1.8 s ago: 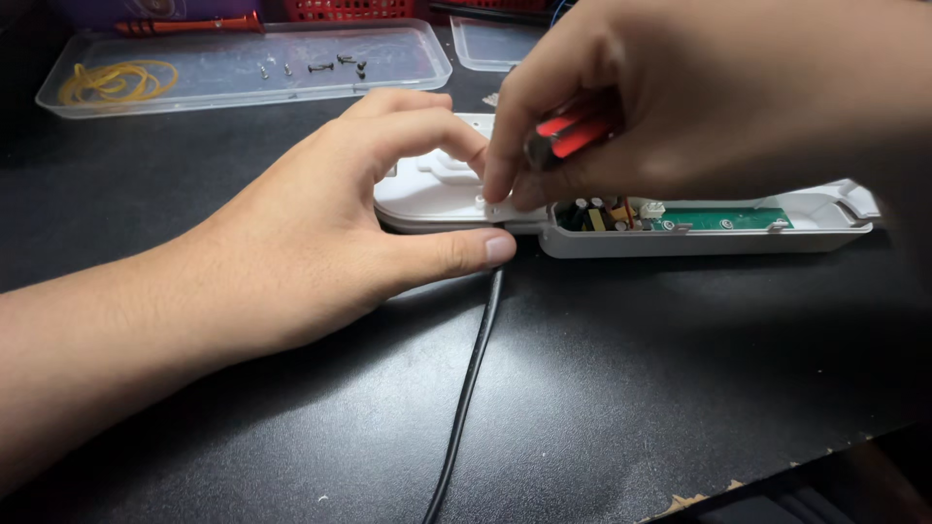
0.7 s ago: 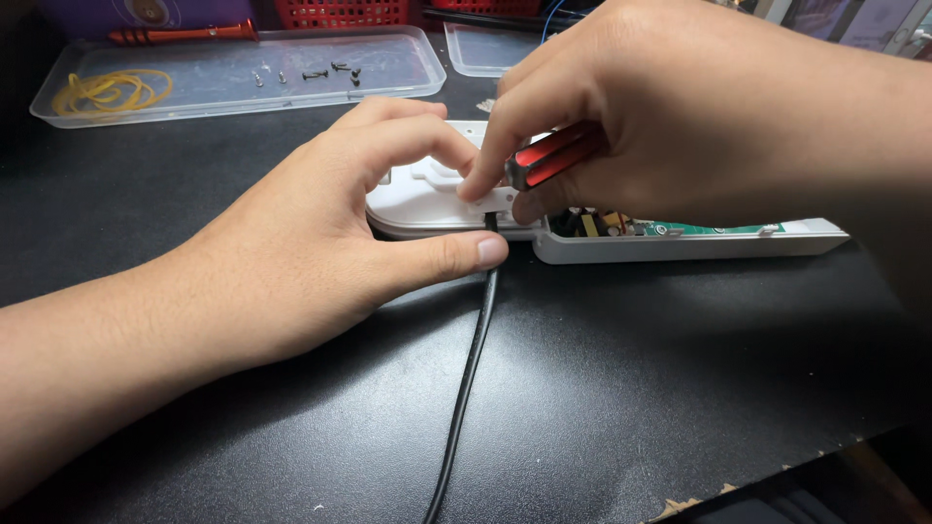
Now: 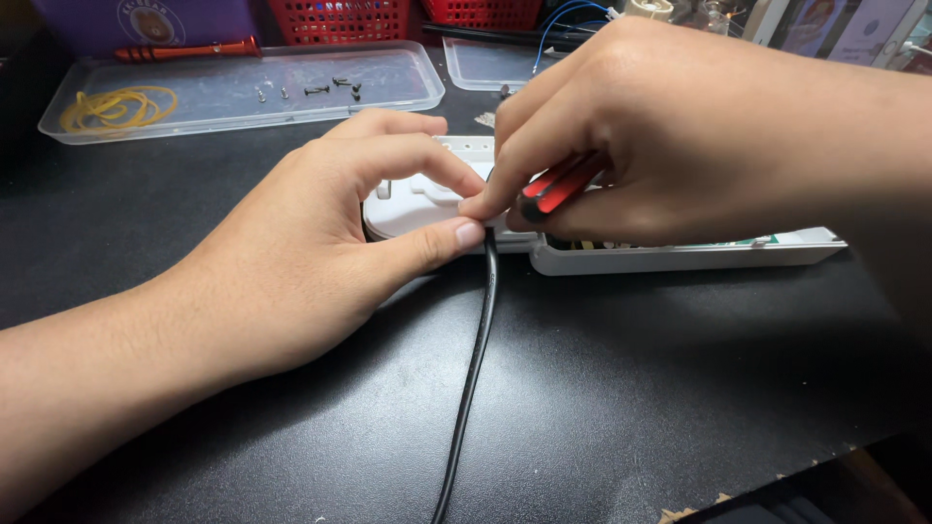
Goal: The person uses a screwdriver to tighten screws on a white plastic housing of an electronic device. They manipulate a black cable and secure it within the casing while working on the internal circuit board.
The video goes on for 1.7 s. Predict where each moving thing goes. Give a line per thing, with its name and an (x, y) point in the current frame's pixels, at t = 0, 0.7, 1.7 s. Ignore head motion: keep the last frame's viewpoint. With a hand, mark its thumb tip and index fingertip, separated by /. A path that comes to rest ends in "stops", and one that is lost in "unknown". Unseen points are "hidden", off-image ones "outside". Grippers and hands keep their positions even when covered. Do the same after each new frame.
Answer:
red-handled screwdriver: (565, 183) (554, 175) (547, 171)
left hand: (475, 235)/(487, 212) (472, 228)/(475, 212) (468, 230)/(464, 225)
right hand: (548, 210)/(479, 241) (505, 236)/(481, 223) (501, 225)/(489, 229)

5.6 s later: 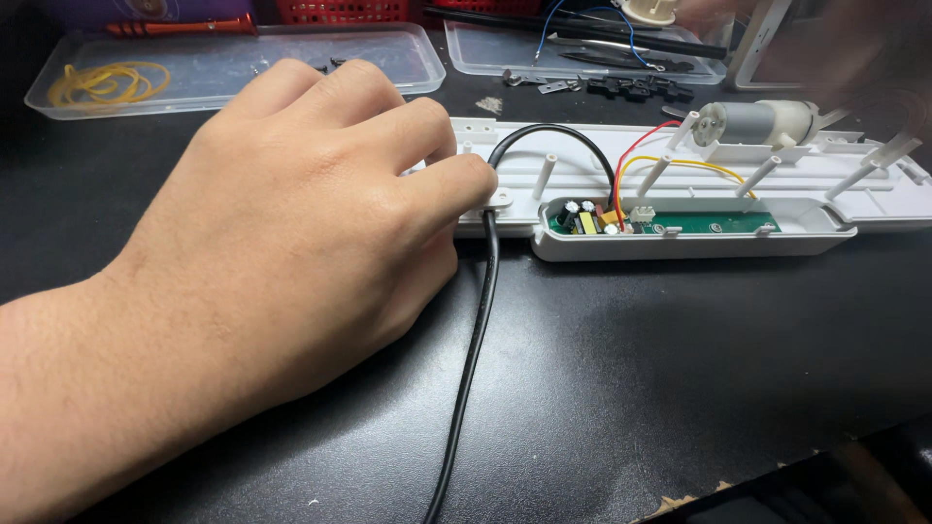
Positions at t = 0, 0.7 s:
left hand: (431, 218)/(422, 211) (454, 214)/(443, 201)
right hand: (683, 115)/(649, 73) (609, 246)/(511, 189)

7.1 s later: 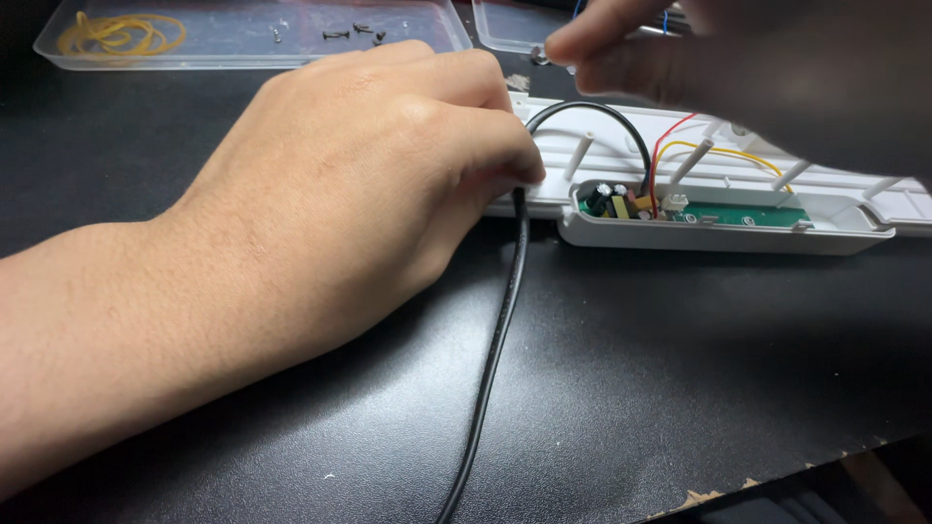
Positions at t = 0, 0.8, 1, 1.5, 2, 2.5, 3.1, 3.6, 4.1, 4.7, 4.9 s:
red-handled screwdriver: hidden (684, 78) (660, 106) (650, 147) (653, 132) (650, 156) (649, 142) (649, 151) (646, 150) (656, 131) (660, 101)
left hand: (500, 168)/(519, 183) (505, 179)/(510, 170) (495, 183)/(499, 105) (498, 191)/(491, 101) (488, 185)/(493, 102) (494, 183)/(485, 105) (502, 173)/(476, 104) (504, 168)/(475, 114) (497, 180)/(507, 130) (508, 173)/(526, 122) (504, 178)/(517, 119)
right hand: (586, 61)/(556, 56) (528, 156)/(550, 141) (528, 160)/(541, 148) (533, 170)/(522, 170) (546, 168)/(531, 156) (558, 163)/(547, 148) (550, 181)/(549, 178) (541, 174)/(546, 174) (537, 174)/(550, 173) (551, 178)/(544, 153) unknown

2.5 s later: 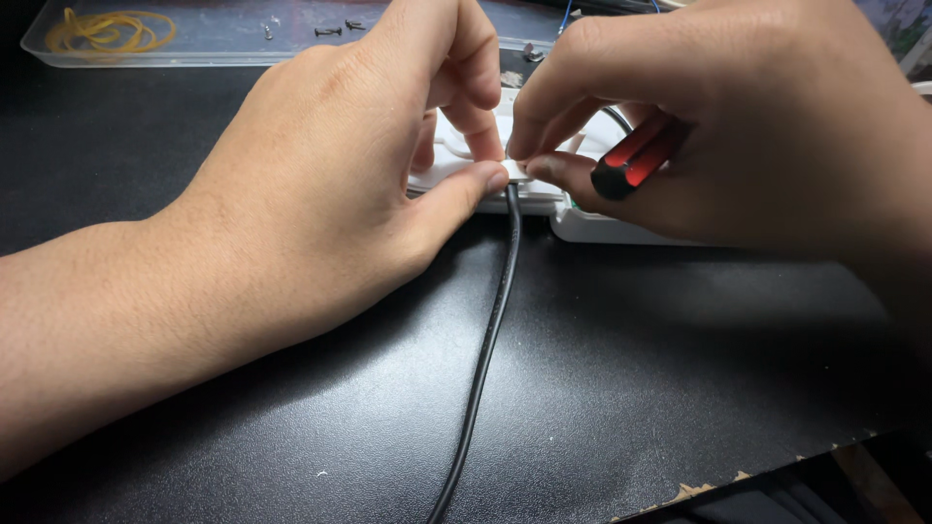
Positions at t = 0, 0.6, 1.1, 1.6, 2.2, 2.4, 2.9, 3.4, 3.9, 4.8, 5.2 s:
red-handled screwdriver: (642, 153) (641, 139) (640, 148) (638, 147) (648, 128) (651, 98) (658, 35) (644, 44) (664, 16) outside outside
small silver screw: (521, 164) hidden hidden hidden (529, 168) (529, 168) (529, 168) (529, 168) (530, 171) (597, 100) (603, 68)
left hand: (487, 181)/(477, 102) (495, 171)/(468, 101) (497, 166)/(467, 111) (490, 177)/(499, 127) (501, 171)/(518, 120) (497, 175)/(510, 117) (496, 183)/(499, 97) (495, 190)/(495, 110) (495, 186)/(490, 105) (495, 172)/(490, 130) (497, 174)/(490, 140)
right hand: (551, 161)/(539, 145) (543, 178)/(542, 175) (534, 171)/(539, 171) (530, 171)/(543, 170) (544, 176)/(537, 150) unknown

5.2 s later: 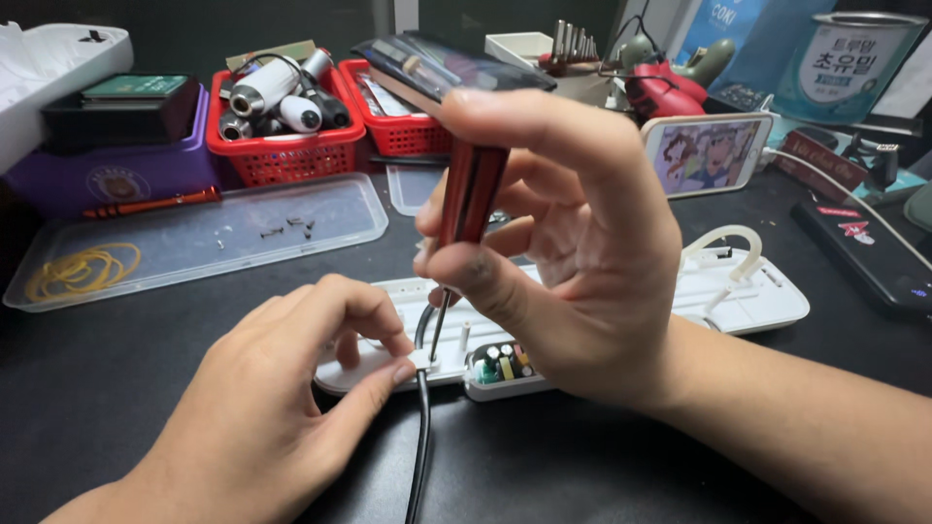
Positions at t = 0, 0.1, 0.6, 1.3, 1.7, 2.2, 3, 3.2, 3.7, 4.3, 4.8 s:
red-handled screwdriver: (466, 211) (469, 227) (448, 240) (461, 236) (472, 250) (480, 230) (465, 260) (464, 256) (482, 251) (484, 247) (483, 238)
small silver screw: (433, 361) (433, 361) (430, 377) (438, 386) (437, 389) (436, 386) (436, 387) (437, 390) (435, 386) (436, 381) (435, 377)
right hand: (443, 274)/(478, 116) (441, 287)/(475, 131) (432, 291)/(462, 112) (442, 283)/(491, 99) (434, 297)/(501, 117) (444, 276)/(514, 112) (426, 325)/(484, 127) (451, 307)/(473, 127) (441, 307)/(492, 120) (442, 304)/(490, 123) (440, 289)/(513, 118)

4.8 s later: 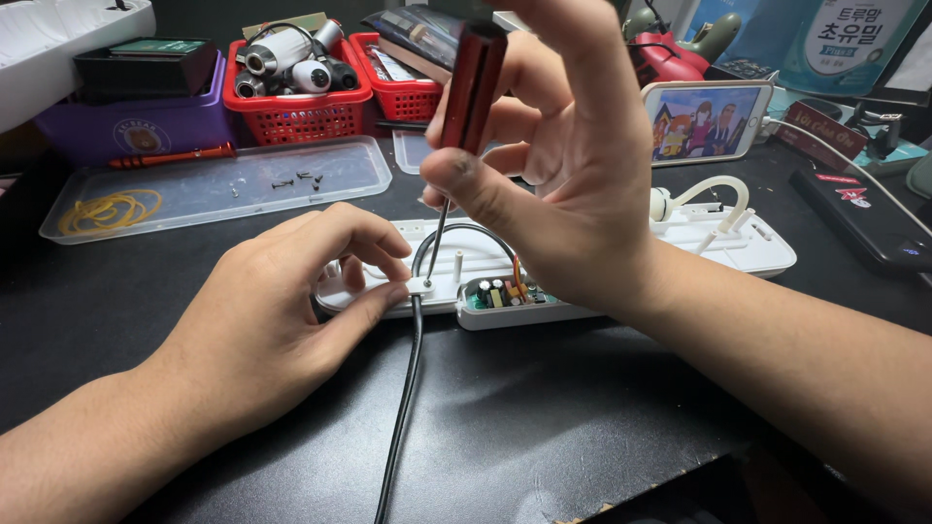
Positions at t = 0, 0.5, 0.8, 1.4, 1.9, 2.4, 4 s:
red-handled screwdriver: (465, 119) (464, 117) (466, 121) (465, 121) (455, 120) (459, 128) (312, 84)
left hand: (398, 294)/(400, 259) (397, 293)/(399, 259) (399, 294)/(400, 259) (399, 296)/(397, 259) (397, 295)/(399, 263) (398, 295)/(394, 282) (399, 301)/(394, 292)
right hand: (427, 168)/(490, 1) (446, 145)/(486, 4) (468, 144)/(477, 9) (444, 152)/(468, 20) (435, 155)/(468, 14) (418, 179)/(474, 33) (307, 126)/(291, 131)

